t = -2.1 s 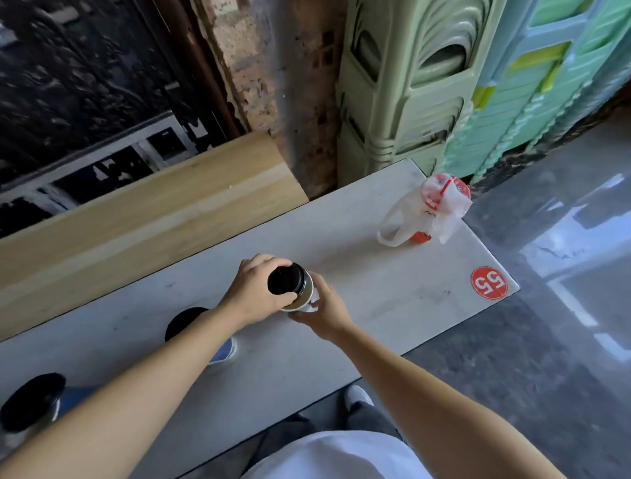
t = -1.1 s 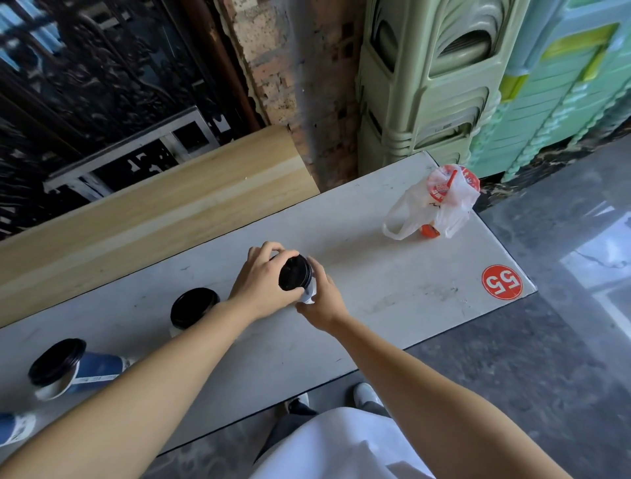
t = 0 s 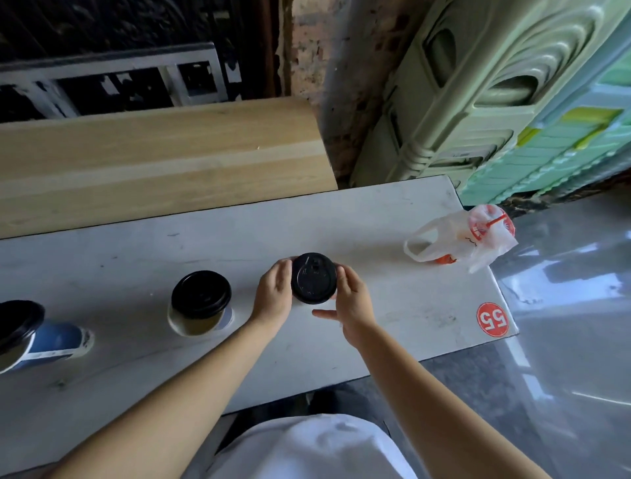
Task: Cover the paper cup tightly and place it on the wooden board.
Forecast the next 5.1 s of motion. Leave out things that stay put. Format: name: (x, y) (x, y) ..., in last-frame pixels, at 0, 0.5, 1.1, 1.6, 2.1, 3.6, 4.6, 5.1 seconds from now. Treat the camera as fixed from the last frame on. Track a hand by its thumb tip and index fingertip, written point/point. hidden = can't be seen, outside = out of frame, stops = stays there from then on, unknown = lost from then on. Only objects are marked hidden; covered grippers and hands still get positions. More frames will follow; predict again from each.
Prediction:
left hand: (287, 262)/(302, 261) (284, 270)/(302, 266) (283, 285)/(294, 276) (286, 280)/(297, 291) (286, 282)/(303, 276) (332, 300)/(309, 258) (327, 302)/(303, 258) (322, 292)/(290, 261)
right hand: (337, 269)/(321, 267) (333, 267)/(320, 270) (334, 265)/(320, 269) (337, 267)/(322, 278) (337, 267)/(320, 273) (333, 307)/(314, 261) (331, 305)/(309, 260) (329, 314)/(321, 251)

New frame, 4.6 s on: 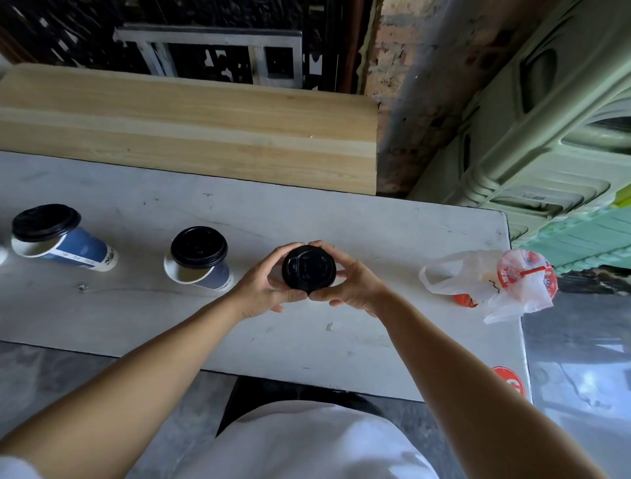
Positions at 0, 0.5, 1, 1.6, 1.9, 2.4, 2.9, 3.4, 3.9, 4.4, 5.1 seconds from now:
blue paper cup: (309, 292) (310, 289) (322, 261) (318, 218) (329, 176) (317, 161) (308, 170) (317, 167) (324, 184) (312, 202) (308, 153)
black plastic cup lid: (309, 269) (308, 268) (308, 237) (279, 216) (304, 200) (301, 194) (292, 206) (302, 202) (307, 218) (283, 220) (304, 123)
left hand: (308, 294)/(303, 245) (306, 282)/(290, 244) (288, 295)/(267, 264) (299, 299)/(270, 271) (305, 292)/(279, 265) stops
right hand: (313, 298)/(307, 248) (311, 308)/(326, 244) (308, 275)/(322, 242) (317, 240)/(316, 203) (348, 181)/(315, 157) (337, 159)/(294, 149) (329, 175)/(287, 162) (338, 176)/(297, 159) (343, 194)/(304, 178) (323, 217)/(306, 186) (299, 167)/(310, 142)

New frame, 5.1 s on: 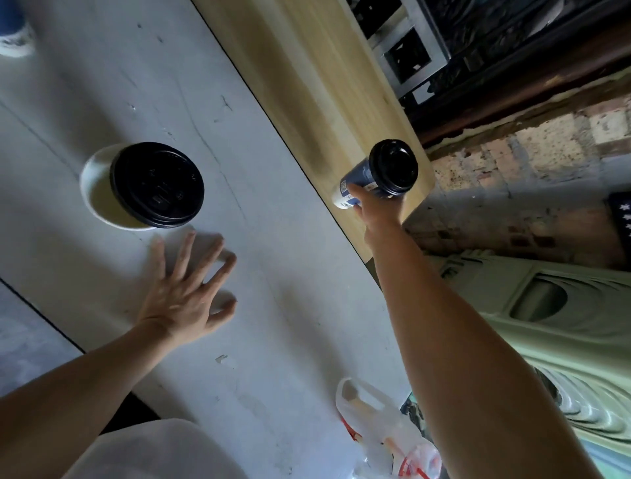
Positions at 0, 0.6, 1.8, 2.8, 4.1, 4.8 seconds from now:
blue paper cup: (361, 184) (349, 191) stops
black plastic cup lid: (393, 166) (377, 183) stops
blue paper cup: (116, 200) (116, 200) (116, 200) (128, 203) (131, 186) (132, 221)
black plastic cup lid: (157, 184) (157, 184) (157, 184) (163, 180) (126, 177) (151, 204)
left hand: (229, 301)/(227, 253) (231, 300)/(229, 253) (98, 333)/(102, 325) (80, 213)/(178, 97) (100, 226)/(159, 172) (139, 157)/(143, 175)
right hand: (342, 189)/(372, 177) (330, 201)/(355, 194) (246, 337)/(247, 330) (143, 179)/(231, 151) (101, 197)/(166, 130) (165, 233)/(185, 215)

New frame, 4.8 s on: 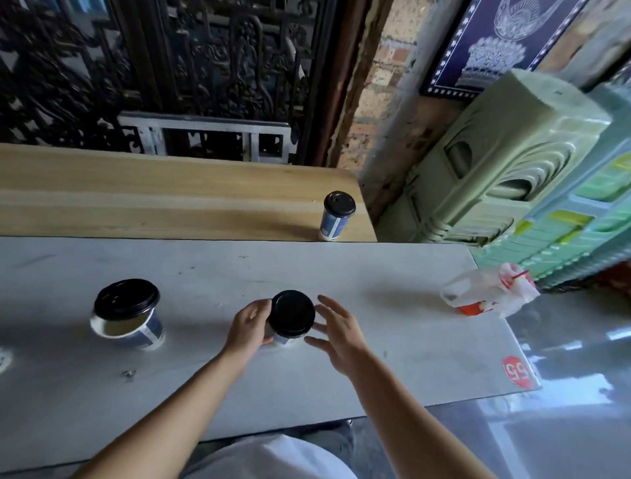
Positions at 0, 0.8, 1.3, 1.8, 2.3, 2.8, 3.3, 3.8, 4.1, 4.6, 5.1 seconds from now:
left hand: (268, 301)/(277, 305) (266, 301)/(278, 306) (267, 298)/(281, 302) (267, 303)/(276, 304) (268, 290)/(278, 302) (268, 292)/(282, 301) (270, 290)/(287, 290) (263, 302)/(271, 304) (261, 296)/(270, 305) (261, 297)/(273, 299) (261, 297)/(276, 290)
right hand: (314, 308)/(309, 297) (312, 308)/(298, 309) (310, 306)/(300, 307) (313, 302)/(300, 307) (316, 294)/(299, 302) (315, 296)/(300, 304) (313, 296)/(300, 303) (310, 305)/(299, 306) (309, 299)/(294, 306) (306, 297)/(292, 303) (308, 297)/(294, 298)

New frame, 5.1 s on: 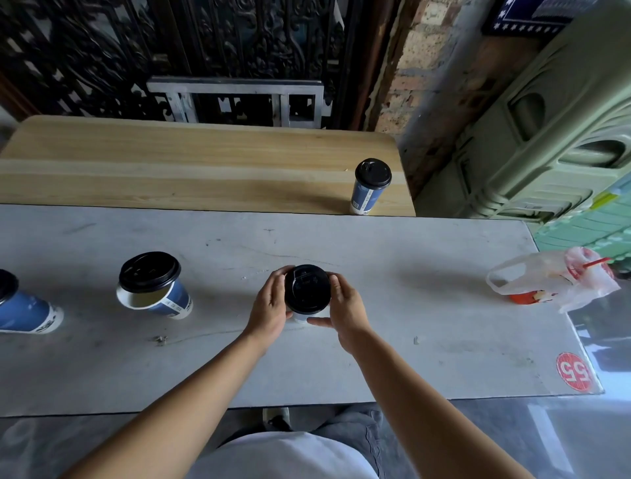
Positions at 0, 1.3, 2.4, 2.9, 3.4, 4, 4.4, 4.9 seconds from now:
blue paper cup: (303, 316) (283, 314) (312, 302) (317, 220) (305, 154) (284, 169) (290, 181) (285, 185)
black plastic cup lid: (308, 288) (281, 288) (307, 268) (283, 201) (287, 182) (273, 198) (279, 207) (274, 211)
left hand: (280, 275)/(296, 269) (294, 318)/(285, 271) (314, 287)/(293, 258) (286, 248)/(274, 251) (280, 292)/(249, 279) stops
right hand: (331, 277)/(316, 278) (288, 316)/(294, 271) (312, 297)/(304, 257) (320, 246)/(312, 204) (314, 139)/(290, 131) (285, 158)/(271, 150) (292, 172)/(279, 163) (288, 174)/(274, 166)

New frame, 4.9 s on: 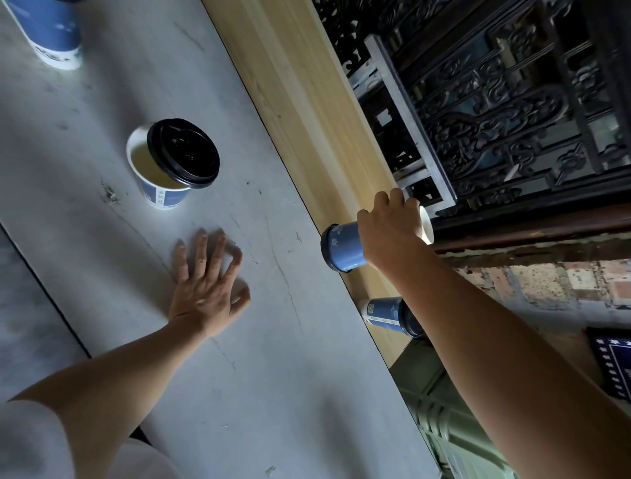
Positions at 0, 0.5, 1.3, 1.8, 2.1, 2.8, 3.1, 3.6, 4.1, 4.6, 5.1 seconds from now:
blue paper cup: (362, 242) (362, 238) (351, 213) (339, 224) stops
black plastic cup lid: (330, 249) (333, 244) (379, 199) (366, 216) stops
black plastic cup lid: (183, 153) (183, 153) (183, 153) (183, 153) (183, 153) (183, 153) (183, 153) (183, 153) (183, 153) (185, 150) (178, 133)
left hand: (244, 290)/(232, 250) (244, 291)/(232, 252) (241, 287)/(233, 251) (241, 288)/(233, 250) (242, 288)/(234, 251) (202, 309)/(208, 279) (147, 315)/(173, 287) (114, 234)/(116, 234) (119, 179)/(170, 138) (138, 190)/(183, 157) (141, 197)/(178, 159)
right hand: (377, 242)/(375, 219) (380, 234)/(375, 217) (330, 220)/(353, 212) (320, 230)/(342, 226) (321, 249)/(345, 241) (225, 385)/(236, 343) (207, 389)/(219, 349) (186, 304)/(191, 289) (236, 157)/(243, 174) (157, 148)/(206, 134) (147, 143)/(207, 109)

